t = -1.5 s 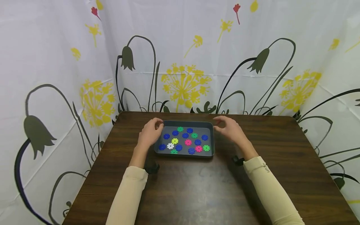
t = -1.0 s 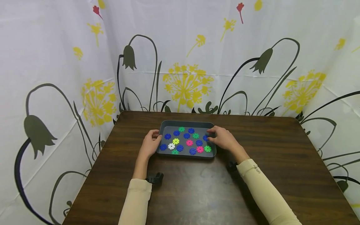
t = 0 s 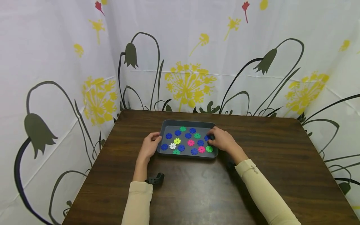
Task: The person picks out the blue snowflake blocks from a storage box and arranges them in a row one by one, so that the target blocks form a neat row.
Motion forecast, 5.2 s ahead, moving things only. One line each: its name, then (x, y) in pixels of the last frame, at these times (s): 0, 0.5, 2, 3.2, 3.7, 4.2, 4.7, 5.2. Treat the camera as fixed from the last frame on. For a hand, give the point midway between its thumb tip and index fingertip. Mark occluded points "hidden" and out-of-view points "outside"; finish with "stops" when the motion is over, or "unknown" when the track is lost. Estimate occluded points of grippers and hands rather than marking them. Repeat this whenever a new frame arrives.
blue snowflake block: (207, 137) (208, 138) (213, 132) (223, 136) stops
right hand: (200, 138) (200, 139) (207, 131) (219, 135) (219, 134) (215, 128) (200, 126) (190, 126)

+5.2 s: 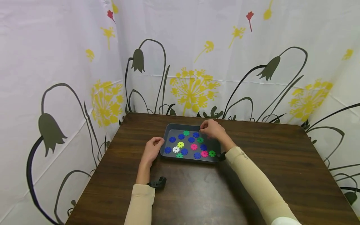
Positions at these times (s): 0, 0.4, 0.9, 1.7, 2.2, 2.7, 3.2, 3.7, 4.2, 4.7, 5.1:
blue snowflake block: (196, 134) (196, 134) (196, 134) (196, 134) (196, 133) (198, 131) (203, 130) (212, 129) (223, 130) (232, 137) (233, 142)
right hand: (193, 130) (188, 131) (188, 133) (189, 134) (190, 132) (192, 129) (197, 128) (207, 128) (219, 129) (228, 136) (227, 140)

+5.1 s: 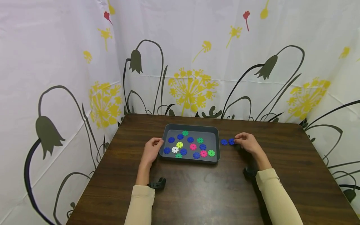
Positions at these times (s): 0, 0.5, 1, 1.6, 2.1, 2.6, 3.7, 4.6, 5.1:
right hand: (226, 140) (226, 140) (224, 137) (212, 137) (202, 139) (197, 144) (196, 146) (198, 145) (199, 144)

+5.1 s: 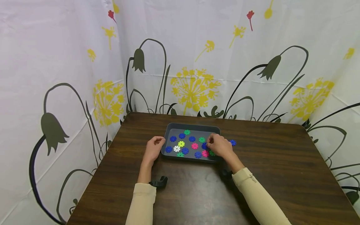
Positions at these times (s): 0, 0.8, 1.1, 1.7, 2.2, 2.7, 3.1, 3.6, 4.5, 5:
blue snowflake block: (205, 146) (209, 142) (214, 139) (228, 134) (238, 140) (240, 142) stops
right hand: (201, 143) (204, 141) (209, 138) (223, 134) (233, 138) (235, 140) (234, 140) (235, 140) (228, 135) (207, 137)

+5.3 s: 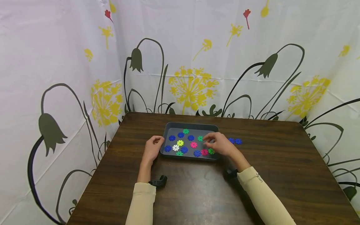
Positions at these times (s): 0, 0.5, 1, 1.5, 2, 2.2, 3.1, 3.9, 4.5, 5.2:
blue snowflake block: (197, 153) (197, 153) (196, 154) (197, 154) (198, 153) (201, 153) (215, 145) (237, 140) (246, 140) (245, 141)
right hand: (196, 142) (189, 150) (190, 153) (191, 151) (194, 151) (195, 151) (211, 144) (232, 139) (241, 140) (241, 140)

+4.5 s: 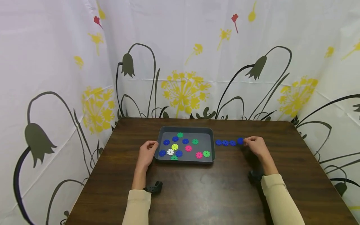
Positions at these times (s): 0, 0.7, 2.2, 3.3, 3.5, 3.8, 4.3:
right hand: (235, 142) (235, 141) (227, 136) (187, 142) (182, 145) (176, 149) (173, 150)

